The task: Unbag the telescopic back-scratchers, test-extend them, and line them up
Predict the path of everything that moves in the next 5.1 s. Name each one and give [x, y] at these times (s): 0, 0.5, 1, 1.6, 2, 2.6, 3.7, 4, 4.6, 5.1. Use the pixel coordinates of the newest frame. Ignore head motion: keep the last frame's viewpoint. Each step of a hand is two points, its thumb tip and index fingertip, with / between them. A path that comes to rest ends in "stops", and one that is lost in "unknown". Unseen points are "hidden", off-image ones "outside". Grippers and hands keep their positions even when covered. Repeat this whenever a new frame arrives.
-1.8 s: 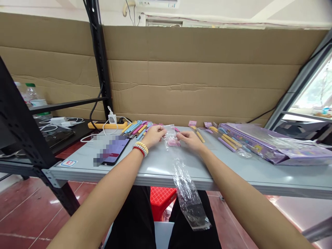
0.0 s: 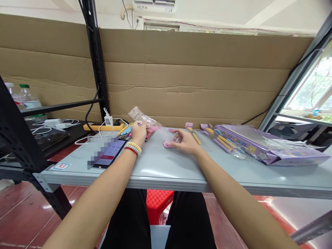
clear plastic sleeve: [157, 127] [160, 126] [160, 128] [198, 115] [258, 133] hidden hidden hidden hidden hidden
left hand: [146, 121]/[144, 123] [147, 119]/[144, 122] [150, 125]/[146, 125] [150, 121]/[148, 124] [154, 126]/[151, 126] [156, 130]/[154, 131] [150, 138]/[150, 139] [148, 137]/[147, 135] [145, 137]/[141, 135] [144, 138]/[142, 136]
right hand: [169, 144]/[172, 133] [173, 140]/[173, 133] [173, 142]/[173, 138] [205, 127]/[206, 124] [264, 136]/[263, 134] unknown

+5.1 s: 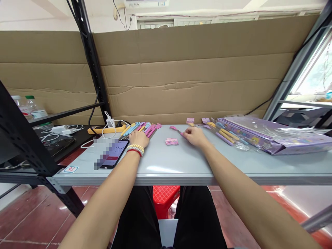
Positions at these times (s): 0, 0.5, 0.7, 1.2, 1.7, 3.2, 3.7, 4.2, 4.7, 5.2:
pink telescopic back-scratcher: hidden hidden hidden hidden hidden [165, 135] [157, 127] [142, 127] hidden hidden
left hand: [146, 137]/[144, 136] [146, 135]/[143, 136] [146, 135]/[143, 135] [145, 135]/[143, 135] [147, 132]/[143, 135] [164, 135]/[166, 136] [155, 129]/[156, 130] [143, 130]/[140, 132] [149, 130]/[146, 133] [147, 133]/[144, 133]
right hand: [184, 134]/[184, 137] [183, 134]/[184, 137] [183, 134]/[184, 137] [183, 134]/[183, 137] [183, 133]/[183, 136] [178, 128]/[185, 138] [182, 124]/[189, 135] [187, 122]/[190, 134] [185, 128]/[188, 136] [185, 138]/[188, 139]

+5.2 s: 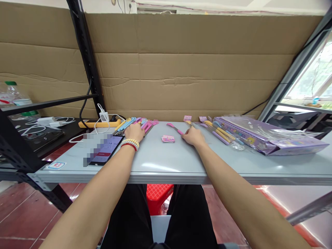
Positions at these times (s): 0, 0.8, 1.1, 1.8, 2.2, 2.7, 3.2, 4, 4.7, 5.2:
pink telescopic back-scratcher: [179, 131] [175, 116] [177, 114] [181, 113] [185, 116] [169, 125] [167, 128] [165, 130] [165, 128] [168, 122]
left hand: [143, 129]/[140, 129] [151, 124]/[149, 131] [150, 123]/[149, 130] [152, 123]/[151, 131] [170, 130]/[168, 125] [156, 129]/[157, 130] [156, 128]/[152, 130] [164, 131]/[164, 130] [162, 130]/[160, 132] [149, 124]/[149, 127]
right hand: [181, 136]/[185, 137] [182, 123]/[183, 127] [184, 122]/[183, 127] [182, 123]/[186, 129] [173, 122]/[176, 127] [180, 122]/[182, 124] [174, 127]/[177, 127] [168, 128]/[172, 132] [169, 128]/[177, 133] [186, 122]/[192, 126]

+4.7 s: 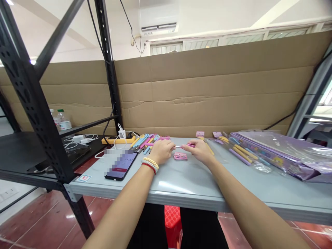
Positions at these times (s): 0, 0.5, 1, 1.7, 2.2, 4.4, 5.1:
pink telescopic back-scratcher: [176, 147] [178, 141] [180, 139] [200, 143] [198, 140] [178, 142] [170, 145]
left hand: [174, 147]/[173, 149] [161, 141]/[162, 143] [155, 140]/[157, 141] [167, 144]/[170, 143] [153, 140]/[156, 139] [157, 145]/[155, 146] [162, 147]/[161, 147]
right hand: [181, 146]/[189, 151] [197, 139]/[205, 144] [213, 137]/[222, 142] [192, 138]/[188, 140] [210, 139]/[207, 135] [219, 127]/[214, 136] [189, 139]/[192, 151]

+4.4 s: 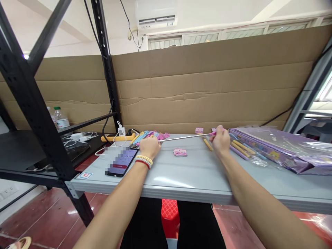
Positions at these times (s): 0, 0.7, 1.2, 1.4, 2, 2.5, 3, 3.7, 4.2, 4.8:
pink telescopic back-scratcher: [178, 138] [169, 142] [171, 144] [171, 144] [172, 145] [172, 145] [171, 146] [173, 143] stops
left hand: [157, 142]/[155, 142] [162, 144]/[160, 144] [171, 146]/[168, 145] [172, 146]/[169, 146] [173, 146]/[171, 147] [174, 148]/[172, 146] [172, 147]/[171, 147] [171, 145]/[171, 145] [174, 144]/[170, 144] [174, 144]/[171, 145]
right hand: [218, 123]/[213, 132] [189, 136]/[191, 147] [193, 136]/[198, 149] [193, 135]/[197, 147] [189, 136]/[192, 146] [187, 137]/[191, 145] [186, 140]/[186, 142] [180, 144]/[182, 144] [181, 143]/[181, 142] [181, 142]/[183, 145]

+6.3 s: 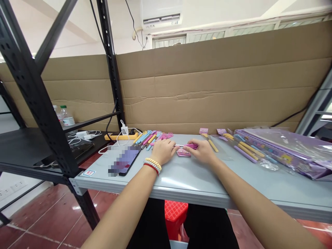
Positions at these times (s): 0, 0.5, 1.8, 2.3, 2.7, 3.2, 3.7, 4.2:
pink telescopic back-scratcher: [176, 145] [177, 144] [181, 144] [182, 144] [189, 131] [189, 138] [189, 139] [183, 136]
left hand: [179, 147]/[173, 147] [177, 145]/[166, 145] [165, 144]/[168, 143] [172, 146]/[171, 146] [180, 141]/[177, 143] [188, 151]/[182, 147] [186, 148]/[178, 153] [187, 152]/[173, 147]
right hand: [183, 146]/[188, 149] [186, 143]/[189, 145] [190, 144]/[196, 147] [192, 141]/[196, 142] [182, 122]/[190, 132] [178, 132]/[191, 135] [180, 130]/[193, 136] [177, 129]/[184, 133]

